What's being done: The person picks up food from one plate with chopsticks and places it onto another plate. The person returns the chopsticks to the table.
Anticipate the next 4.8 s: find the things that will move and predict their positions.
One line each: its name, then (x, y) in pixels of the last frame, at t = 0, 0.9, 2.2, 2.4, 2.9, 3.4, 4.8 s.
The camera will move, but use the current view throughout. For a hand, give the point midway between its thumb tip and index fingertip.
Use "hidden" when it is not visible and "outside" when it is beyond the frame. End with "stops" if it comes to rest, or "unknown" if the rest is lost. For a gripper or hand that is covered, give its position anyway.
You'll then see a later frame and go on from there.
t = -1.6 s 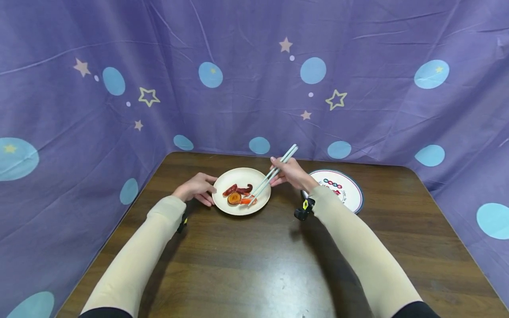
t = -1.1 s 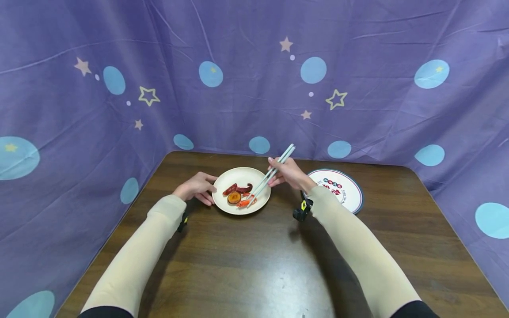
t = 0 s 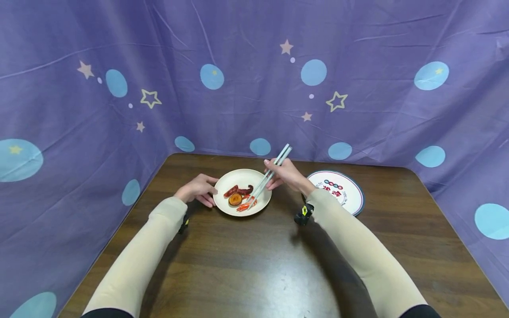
pair of pale mint chopsticks: (269, 174) (286, 170) (315, 173) (319, 174) (333, 177) (353, 179) (365, 183)
right hand: (260, 167) (279, 161) (308, 164) (314, 165) (329, 167) (348, 171) (356, 174)

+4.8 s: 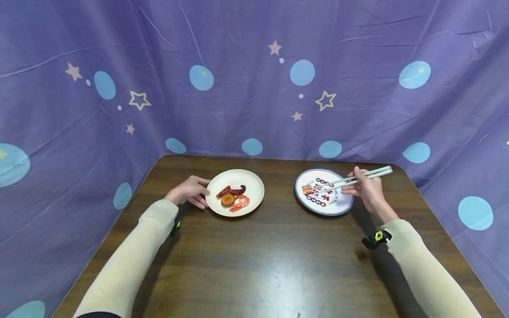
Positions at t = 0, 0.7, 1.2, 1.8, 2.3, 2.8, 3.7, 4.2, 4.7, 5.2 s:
pair of pale mint chopsticks: (355, 180) (343, 178) (341, 177) (345, 176) (346, 175) (345, 173) (352, 167) (349, 163) (348, 160) (344, 159)
striped pork belly piece: (307, 190) (302, 189) (303, 189) (306, 189) (308, 190) (310, 193) (315, 183) (315, 180) (314, 178) (311, 177)
right hand: (346, 171) (335, 169) (332, 168) (336, 168) (335, 168) (336, 166) (347, 158) (345, 154) (342, 152) (338, 150)

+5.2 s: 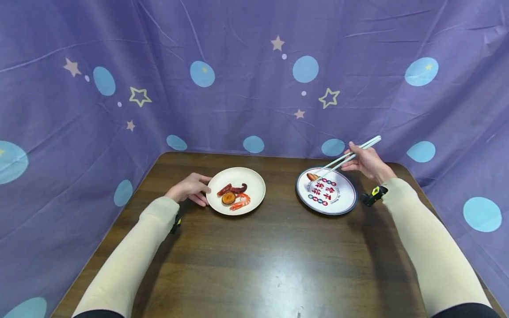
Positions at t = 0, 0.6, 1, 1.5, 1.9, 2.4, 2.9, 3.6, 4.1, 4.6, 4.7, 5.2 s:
pair of pale mint chopsticks: (347, 158) (339, 156) (331, 154) (320, 154) (312, 153) (302, 155) (293, 156) (281, 163) (278, 166) stops
striped pork belly piece: (313, 177) (306, 176) (298, 175) (288, 176) (281, 175) (272, 177) (262, 178) (252, 186) (251, 190) stops
right hand: (341, 149) (334, 147) (325, 145) (314, 144) (306, 143) (296, 145) (287, 145) (275, 152) (271, 156) (268, 156) stops

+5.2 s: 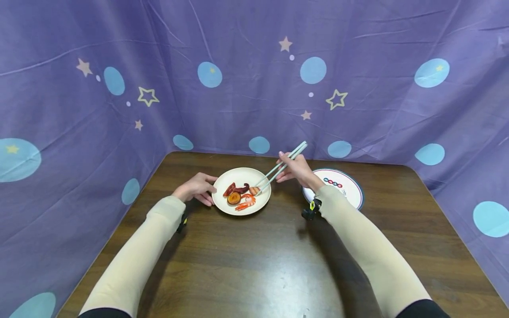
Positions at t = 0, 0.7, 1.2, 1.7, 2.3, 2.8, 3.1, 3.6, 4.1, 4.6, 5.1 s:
pair of pale mint chopsticks: (281, 168) (289, 164) (296, 166) (309, 169) (308, 182) (296, 204) (292, 213) (289, 222) (288, 224) stops
right hand: (273, 159) (283, 156) (289, 157) (300, 162) (294, 181) (281, 204) (280, 217) (285, 228) stops

